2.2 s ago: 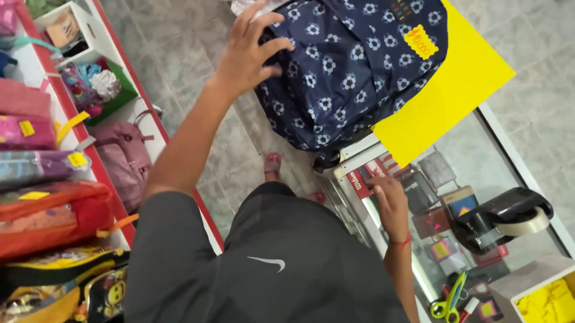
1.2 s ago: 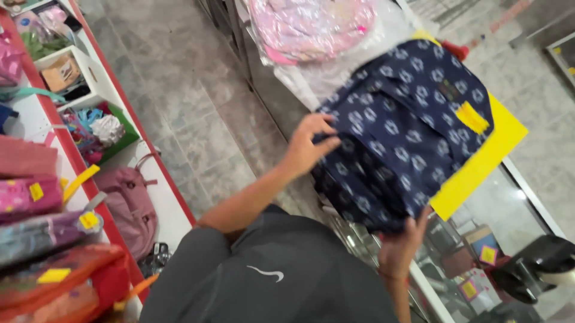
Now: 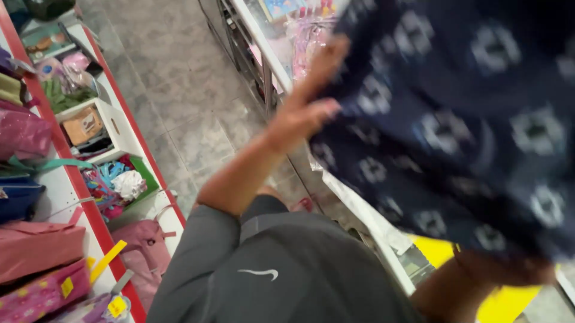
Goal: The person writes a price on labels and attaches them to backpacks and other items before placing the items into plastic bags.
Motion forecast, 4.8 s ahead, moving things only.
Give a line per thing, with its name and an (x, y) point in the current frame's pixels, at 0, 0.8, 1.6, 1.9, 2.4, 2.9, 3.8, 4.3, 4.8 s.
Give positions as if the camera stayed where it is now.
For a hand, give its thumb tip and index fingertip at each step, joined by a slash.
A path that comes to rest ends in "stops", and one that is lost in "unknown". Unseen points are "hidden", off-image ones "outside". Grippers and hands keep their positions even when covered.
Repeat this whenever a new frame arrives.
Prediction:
navy soccer-ball print backpack: (449, 121) outside (267, 25) stops
pink unicorn print backpack: (345, 119) (345, 119) (345, 119) (345, 119) (345, 119) (345, 119) (357, 104) (474, 148) (418, 168)
glossy clear plastic bag: (348, 120) (348, 120) (348, 120) (348, 120) (348, 120) (335, 129) (359, 118) (477, 164) (413, 178)
left hand: (335, 107)/(343, 52) outside (252, 37)/(293, 67) (301, 117)/(320, 149) (327, 167)/(319, 165) (320, 181)/(317, 177) (295, 128)/(297, 130) (315, 134)/(318, 136) (325, 180)/(324, 181)
right hand: (517, 222)/outside outside (309, 130)/(311, 124) (310, 159)/(308, 153) (319, 192)/(322, 184) (342, 180)/(350, 171) (368, 161)/(370, 162) (474, 201)/(482, 194) (372, 226)/(377, 213)

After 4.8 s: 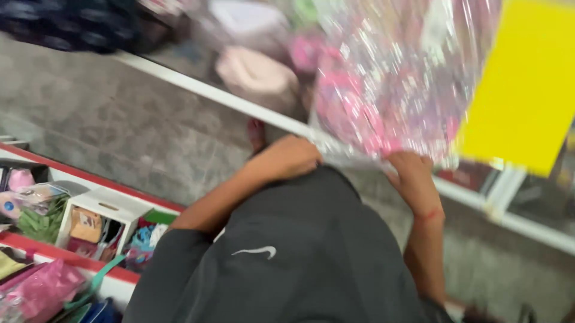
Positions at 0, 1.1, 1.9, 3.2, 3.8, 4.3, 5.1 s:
pink unicorn print backpack: (400, 76) (389, 119) (404, 65) stops
glossy clear plastic bag: (400, 79) (383, 124) (368, 116) (400, 53) (399, 55) (401, 54) (401, 60)
left hand: (317, 162)/(316, 162) (330, 141)/(334, 128) (437, 135)/(456, 124) (439, 128)/(459, 116) (430, 116)/(453, 110) (402, 115)/(420, 102) (404, 113)/(419, 100)
right hand: (387, 173)/(385, 159) (444, 150)/(449, 150) (473, 170)/(474, 168) (453, 170)/(454, 169) (429, 158)/(442, 144) (420, 149)/(431, 136) (422, 181)/(429, 180)

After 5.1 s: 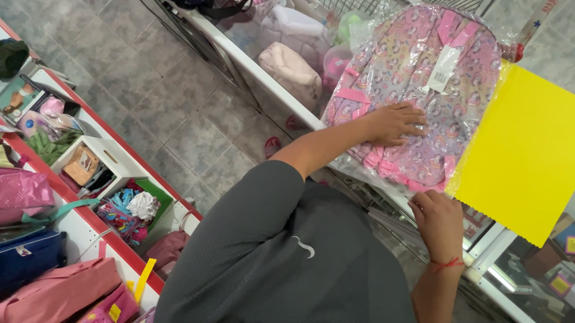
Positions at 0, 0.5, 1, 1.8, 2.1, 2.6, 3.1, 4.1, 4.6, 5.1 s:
glossy clear plastic bag: (418, 97) (417, 96) (419, 98) (421, 96) (420, 95) (421, 93) (417, 97) (420, 99) (418, 101) (392, 148)
left hand: (409, 143)/(425, 135) (407, 142)/(424, 135) (411, 145)/(426, 137) (411, 145)/(426, 137) (413, 144)/(427, 136) (412, 144)/(427, 135) (412, 143)/(428, 134) (382, 130)/(400, 113) (381, 123)/(399, 111) (350, 158)/(355, 152)
right hand: (409, 203)/(416, 204) (393, 179)/(405, 172) (386, 167)/(391, 167) (385, 166)/(394, 165) (385, 166)/(396, 166) (384, 168)/(395, 170) (375, 189)/(379, 187) (347, 167)/(352, 164) (342, 195)/(347, 193) (363, 203)/(366, 195)

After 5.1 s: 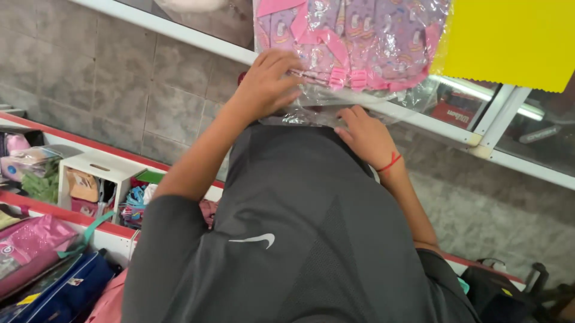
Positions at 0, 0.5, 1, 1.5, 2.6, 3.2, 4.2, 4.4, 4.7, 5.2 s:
pink unicorn print backpack: (350, 38) (350, 38) (350, 38) (350, 38) outside outside (573, 61) outside (467, 63) (463, 57)
glossy clear plastic bag: (349, 52) (349, 47) outside outside outside outside outside outside outside outside
left hand: (302, 89)/(302, 81) (287, 84)/(288, 79) (286, 90)/(289, 81) (281, 97)/(288, 89) (224, 58)/(226, 55) outside outside outside outside outside
right hand: (338, 129)/(340, 118) (309, 119)/(308, 92) (294, 123)/(293, 105) (301, 108)/(299, 91) (318, 79)/(318, 38) outside unknown

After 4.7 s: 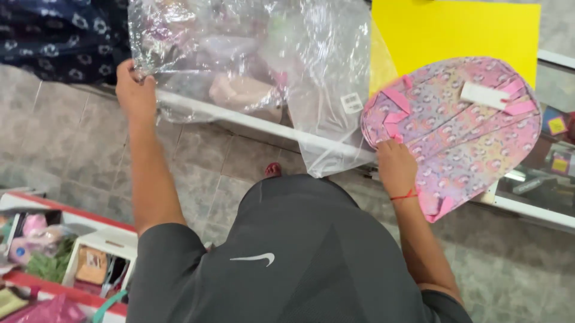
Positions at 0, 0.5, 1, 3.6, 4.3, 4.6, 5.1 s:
glossy clear plastic bag: (229, 56) (232, 62) (224, 68) outside (302, 73) (319, 94) (310, 98)
left hand: (149, 76)/(130, 60) (292, 95)/(294, 73) (272, 91)/(281, 88) outside (227, 97)/(225, 108) (242, 122)/(238, 126) (278, 133)/(275, 111)
right hand: (383, 151)/(384, 147) (350, 156)/(355, 146) (357, 171)/(359, 164) (526, 72)/(552, 54) (395, 117)/(407, 100) (381, 134)/(391, 113) (324, 139)/(321, 123)

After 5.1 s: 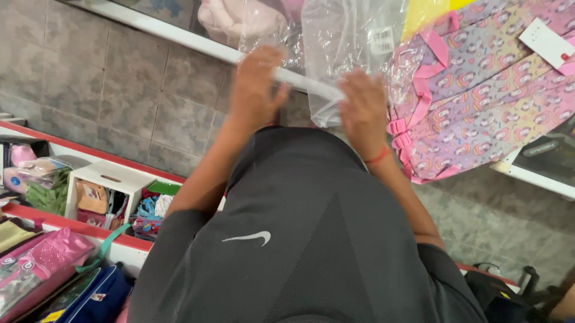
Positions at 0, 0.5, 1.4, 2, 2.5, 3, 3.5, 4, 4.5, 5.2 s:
glossy clear plastic bag: (332, 45) (342, 41) (273, 51) (292, 49) (283, 55) (281, 63) (280, 62) (284, 62) (288, 54) (286, 51)
left hand: (288, 87)/(287, 59) (294, 88)/(283, 49) (181, 94)/(141, 62) (352, 84)/(364, 56) (335, 97)/(352, 70) (335, 98)/(350, 76) (387, 79)/(393, 44) (385, 82)/(395, 46) (388, 87)/(395, 51) (384, 85)/(392, 53)
right hand: (342, 98)/(342, 79) (353, 96)/(376, 65) (353, 106)/(344, 106) (379, 94)/(390, 80) (389, 15)/outside (390, 6)/(396, 8) (393, 9)/(400, 17) outside/(401, 6) (387, 16)/(393, 16) (381, 14)/(389, 4)

